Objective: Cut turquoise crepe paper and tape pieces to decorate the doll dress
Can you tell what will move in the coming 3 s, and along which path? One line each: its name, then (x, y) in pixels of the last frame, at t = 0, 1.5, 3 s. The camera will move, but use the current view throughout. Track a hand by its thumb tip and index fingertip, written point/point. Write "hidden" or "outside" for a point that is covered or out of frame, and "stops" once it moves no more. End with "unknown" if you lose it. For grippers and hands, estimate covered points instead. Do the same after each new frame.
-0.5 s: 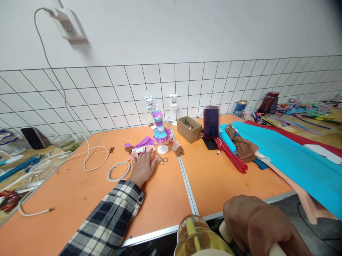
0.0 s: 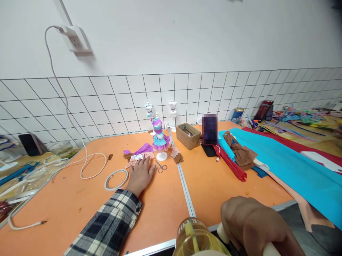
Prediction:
green-lidded straw cup: (199, 242) (198, 245) (195, 231)
right hand: (263, 255)/outside outside (249, 233)/(259, 254)

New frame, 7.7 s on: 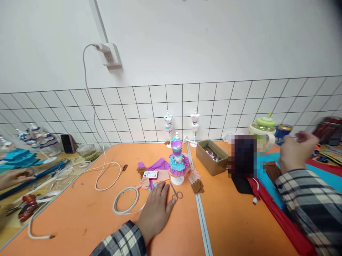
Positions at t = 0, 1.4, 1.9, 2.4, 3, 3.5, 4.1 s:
white tape roll: (126, 201) (129, 198) (129, 203) (147, 218) (156, 224) (154, 215) (152, 214)
small turquoise crepe paper piece: (155, 186) (153, 188) (171, 200) (173, 202) stops
left hand: (174, 199)/(168, 186) (133, 208)/(128, 208) (129, 213)/(132, 210) (145, 228)/(147, 228) (153, 231)/(150, 238) (155, 228)/(156, 232) (155, 220)/(153, 231)
right hand: (286, 134)/(300, 135) (153, 204)/(152, 190) (175, 211)/(172, 206) (173, 208)/(163, 202) (162, 227)/(162, 226) (170, 225)/(169, 225) (166, 227)/(166, 228)

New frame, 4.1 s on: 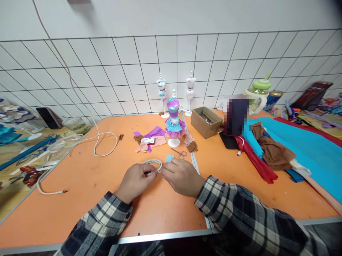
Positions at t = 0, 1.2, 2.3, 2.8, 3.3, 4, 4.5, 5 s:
white tape roll: (152, 168) (126, 165) stops
short strip of double-sided tape: hidden (145, 152) (170, 155) (170, 155) (169, 151) (174, 155) (178, 159) (175, 159)
left hand: (154, 173)/(154, 180) (147, 148)/(149, 167) (169, 157)/(171, 161) (173, 157)/(173, 160) (169, 155)/(171, 159) (175, 160)/(174, 158) (178, 162)/(177, 166) (176, 161)/(178, 162)
right hand: (165, 175)/(165, 176) (183, 157)/(173, 154) (181, 156)/(174, 153) (183, 157)/(176, 154) (184, 148)/(180, 143) (178, 155)/(179, 156) (181, 156)/(181, 157) (179, 161)/(174, 159)

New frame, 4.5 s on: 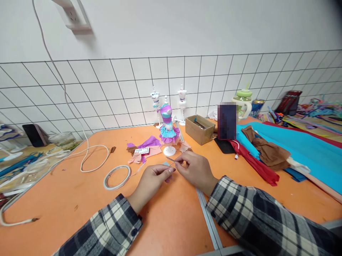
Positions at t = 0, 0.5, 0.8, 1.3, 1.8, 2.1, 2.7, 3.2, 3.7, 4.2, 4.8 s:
short strip of double-sided tape: (174, 166) (171, 167) (171, 167) (170, 164) (168, 161) (169, 161) (168, 162) (172, 167) (173, 170) (171, 170) (176, 173)
left hand: (174, 169)/(174, 175) (172, 169)/(175, 170) (171, 168)/(173, 169) (171, 166)/(174, 165) (169, 167)/(172, 165) (169, 166)/(173, 162) (170, 166)/(172, 166) (173, 168)/(174, 171) (174, 172)/(174, 173) (173, 171)/(171, 176) (174, 178)/(177, 180)
right hand: (178, 163)/(177, 164) (175, 169)/(170, 167) (176, 168)/(168, 165) (176, 168)/(168, 163) (176, 167)/(167, 162) (177, 167)/(168, 159) (175, 167)/(168, 163) (176, 166)/(172, 165) (176, 168)/(174, 170) (174, 170)/(171, 169) (177, 159)/(179, 161)

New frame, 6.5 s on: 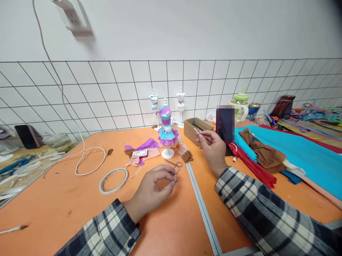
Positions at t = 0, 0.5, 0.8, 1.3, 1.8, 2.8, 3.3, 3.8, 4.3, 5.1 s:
short strip of double-sided tape: (176, 178) (176, 180) (176, 180) (177, 179) (180, 184) (173, 174) (176, 174) (171, 174) (173, 177) (174, 175)
white tape backing strip: (197, 131) (197, 156) (195, 158) (199, 138) hidden hidden hidden hidden hidden hidden
left hand: (173, 181)/(175, 185) (173, 183)/(176, 186) (173, 181)/(176, 185) (173, 182)/(177, 184) (174, 187)/(180, 189) (170, 180)/(170, 182) (174, 181)/(172, 186) (168, 175)/(167, 181) (173, 181)/(171, 185) (169, 180)/(171, 182)
right hand: (200, 135)/(200, 135) (209, 132)/(204, 128) (198, 155)/(194, 152) (202, 141)/(199, 141) (205, 129)/(201, 122) (176, 173)/(174, 172) (183, 174)/(181, 173) (180, 175)/(173, 155) (176, 176)/(173, 177) (178, 177)/(176, 176)

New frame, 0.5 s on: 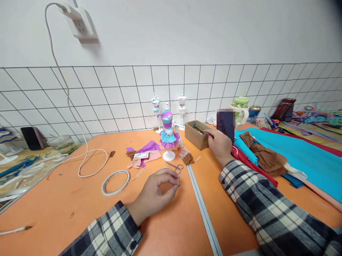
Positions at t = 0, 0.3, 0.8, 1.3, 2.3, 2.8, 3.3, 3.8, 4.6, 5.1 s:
short strip of double-sided tape: (178, 183) (177, 182) (179, 182) (182, 187) (175, 176) (178, 176) (172, 176) (175, 179) (175, 177) (179, 185)
white tape backing strip: (198, 159) (196, 161) (200, 140) hidden hidden hidden hidden hidden hidden hidden
left hand: (175, 185)/(178, 188) (175, 183)/(178, 187) (175, 184)/(178, 186) (176, 189)/(182, 191) (172, 183)/(172, 184) (175, 183)/(174, 188) (170, 177)/(169, 183) (175, 183)/(173, 187) (171, 183)/(173, 184) (174, 189)/(175, 190)
right hand: (210, 135)/(205, 131) (199, 157)/(195, 155) (203, 144)/(200, 143) (206, 132)/(202, 125) (177, 175)/(176, 174) (185, 176)/(183, 175) (182, 178)/(174, 157) (178, 178)/(175, 180) (180, 179)/(177, 179) (180, 188)/(189, 189)

